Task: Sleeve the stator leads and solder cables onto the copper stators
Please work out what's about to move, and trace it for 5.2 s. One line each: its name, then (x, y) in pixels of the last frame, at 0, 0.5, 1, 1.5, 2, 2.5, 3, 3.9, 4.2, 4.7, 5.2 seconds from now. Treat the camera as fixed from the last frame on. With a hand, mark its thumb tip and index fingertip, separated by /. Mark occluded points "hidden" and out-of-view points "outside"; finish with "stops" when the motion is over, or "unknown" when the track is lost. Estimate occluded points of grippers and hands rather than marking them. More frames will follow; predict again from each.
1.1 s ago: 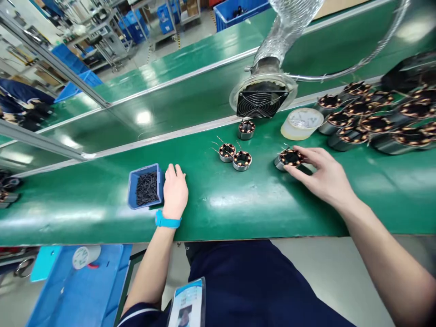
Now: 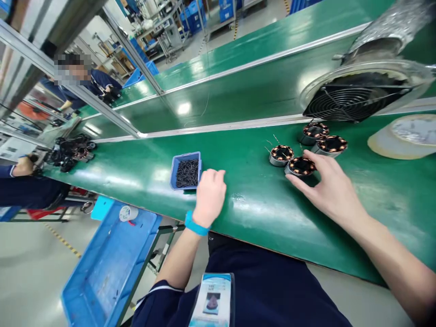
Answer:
copper-wound stator: (300, 169) (283, 190) (271, 195) stops
left hand: (215, 178)/(220, 171) (193, 168)/(194, 166) (186, 165)/(188, 166) (233, 171)/(232, 172) (247, 178)/(245, 178) (251, 179)/(248, 180) (254, 182)/(252, 183) (252, 174)/(252, 173) (252, 174)/(251, 172) (258, 176)/(259, 173) (266, 167)/(264, 167)
right hand: (290, 173)/(301, 150) (275, 192)/(280, 175) (265, 200)/(268, 179) stops

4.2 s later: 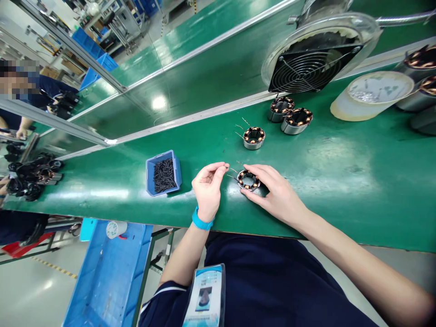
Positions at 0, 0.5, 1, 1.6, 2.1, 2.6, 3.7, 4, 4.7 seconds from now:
copper-wound stator: (249, 181) (248, 181) (248, 181) (248, 180) (248, 180) (248, 181) (249, 182) (249, 183) (307, 138)
left hand: (224, 167)/(224, 165) (231, 168)/(232, 164) (236, 157)/(235, 157) (241, 162)/(241, 158) (241, 164)/(241, 169) (240, 165)/(240, 173) (237, 185)/(235, 187) (243, 178)/(242, 185) (217, 177)/(220, 181)
right hand: (243, 189)/(242, 167) (242, 188)/(242, 167) (242, 188)/(242, 167) (242, 188)/(242, 167) (243, 188)/(247, 170) (248, 188)/(244, 170) (246, 189)/(243, 170) (246, 190)/(242, 172) (300, 147)/(316, 119)

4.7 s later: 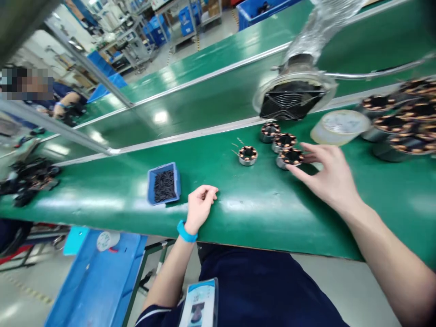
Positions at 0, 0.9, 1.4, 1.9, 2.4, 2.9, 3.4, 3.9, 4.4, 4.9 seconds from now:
copper-wound stator: (247, 155) (242, 175) (238, 190) stops
left hand: (213, 190)/(216, 193) (164, 181)/(167, 181) (161, 181)/(162, 183) (161, 179)/(162, 180) (213, 182)/(216, 184) (213, 183)/(217, 186) (212, 183)/(217, 186) (215, 184)/(219, 187) (223, 184)/(224, 184) (219, 171)/(218, 170)
right hand: (284, 166)/(295, 144) (234, 178)/(238, 162) (232, 196)/(234, 176) stops

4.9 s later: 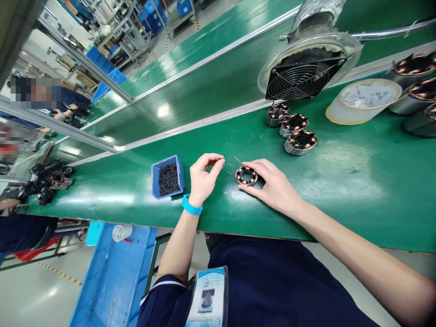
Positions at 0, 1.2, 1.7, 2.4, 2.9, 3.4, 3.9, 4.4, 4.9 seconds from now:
left hand: (224, 160)/(223, 160) (229, 155)/(229, 154) (236, 153)/(234, 151) (241, 156)/(238, 162) (243, 156)/(237, 164) (244, 158)/(239, 166) (234, 167)/(231, 172) (234, 171)/(232, 177) (242, 170)/(239, 180)

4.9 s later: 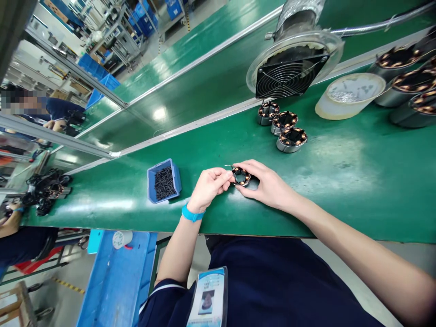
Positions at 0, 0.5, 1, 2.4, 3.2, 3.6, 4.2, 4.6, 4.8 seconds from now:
copper-wound stator: (240, 177) (236, 176) (237, 122) (248, 111) stops
copper-wound stator: (415, 111) (415, 111) (418, 106) (240, 191) (239, 191) (241, 193) (240, 193) (244, 190) (243, 186)
left hand: (234, 171)/(233, 181) (244, 189)/(233, 170) (244, 127)/(237, 123) (224, 185)/(225, 189) (230, 177)/(235, 182) (237, 176)/(241, 180) (172, 181)/(171, 178) (162, 180)/(166, 177) (160, 181)/(163, 176)
right hand: (238, 184)/(231, 168) (257, 193)/(250, 168) (412, 117)/(430, 96) (238, 201)/(238, 198) (237, 201)/(239, 177) (237, 202)/(239, 182) (232, 203)/(235, 181) (234, 203)/(233, 183) (234, 199)/(233, 179)

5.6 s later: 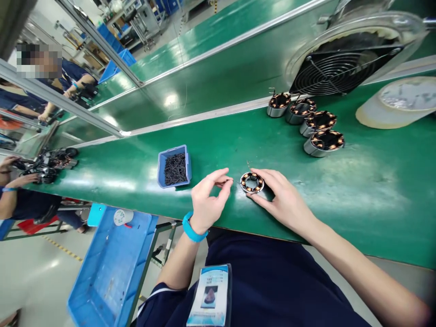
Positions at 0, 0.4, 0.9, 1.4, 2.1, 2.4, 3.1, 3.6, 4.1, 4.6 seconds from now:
left hand: (229, 183)/(227, 170) (230, 183)/(226, 171) (233, 180)/(230, 166) (234, 169)/(233, 155) (234, 170)/(234, 156) (237, 171)/(239, 157) (248, 154)/(246, 142) (251, 156)/(252, 145) (254, 159)/(256, 149) (251, 159)/(247, 165)

